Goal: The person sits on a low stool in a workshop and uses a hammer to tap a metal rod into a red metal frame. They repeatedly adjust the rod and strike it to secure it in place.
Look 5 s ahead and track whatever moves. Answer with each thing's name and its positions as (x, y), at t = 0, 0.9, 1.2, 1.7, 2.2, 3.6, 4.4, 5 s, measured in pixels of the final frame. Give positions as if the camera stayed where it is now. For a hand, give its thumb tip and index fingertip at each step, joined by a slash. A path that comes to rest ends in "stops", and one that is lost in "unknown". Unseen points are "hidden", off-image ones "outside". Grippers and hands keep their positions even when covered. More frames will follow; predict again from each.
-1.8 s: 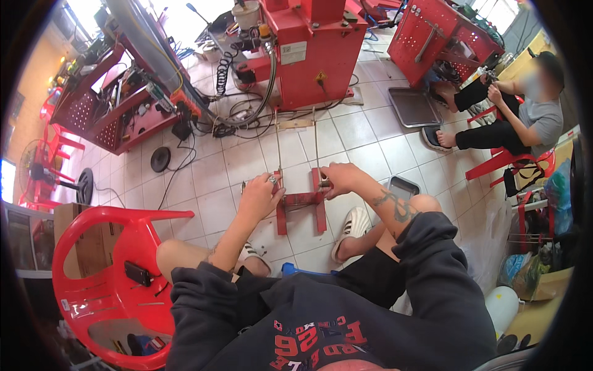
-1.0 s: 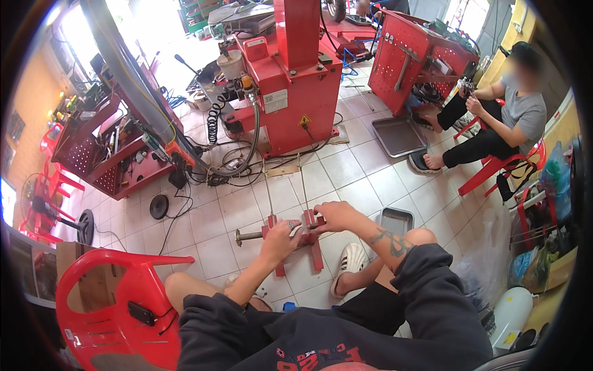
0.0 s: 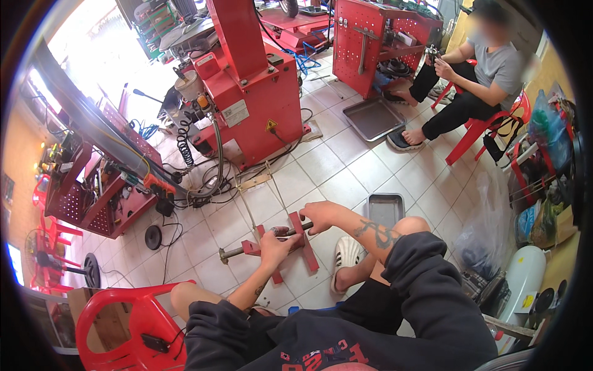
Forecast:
right hand: (311, 233)/(306, 221) (295, 233)/(307, 218) (294, 230)/(309, 216) (291, 228)/(304, 214) (287, 228)/(308, 218) (294, 220)/(313, 214) (295, 225)/(314, 213) (296, 225)/(316, 214)

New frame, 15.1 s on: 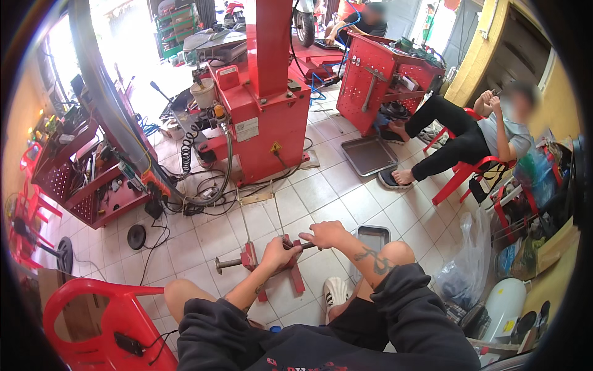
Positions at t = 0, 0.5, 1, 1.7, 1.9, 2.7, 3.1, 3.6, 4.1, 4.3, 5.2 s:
right hand: (300, 237)/(319, 239) (302, 242)/(320, 240) (301, 244)/(317, 237) (306, 244)/(318, 232) (312, 246)/(318, 232) (310, 250)/(312, 243) (307, 249)/(309, 242) (306, 249)/(306, 243) (310, 248)/(306, 246) (310, 248)/(306, 243) (305, 249)/(303, 243)

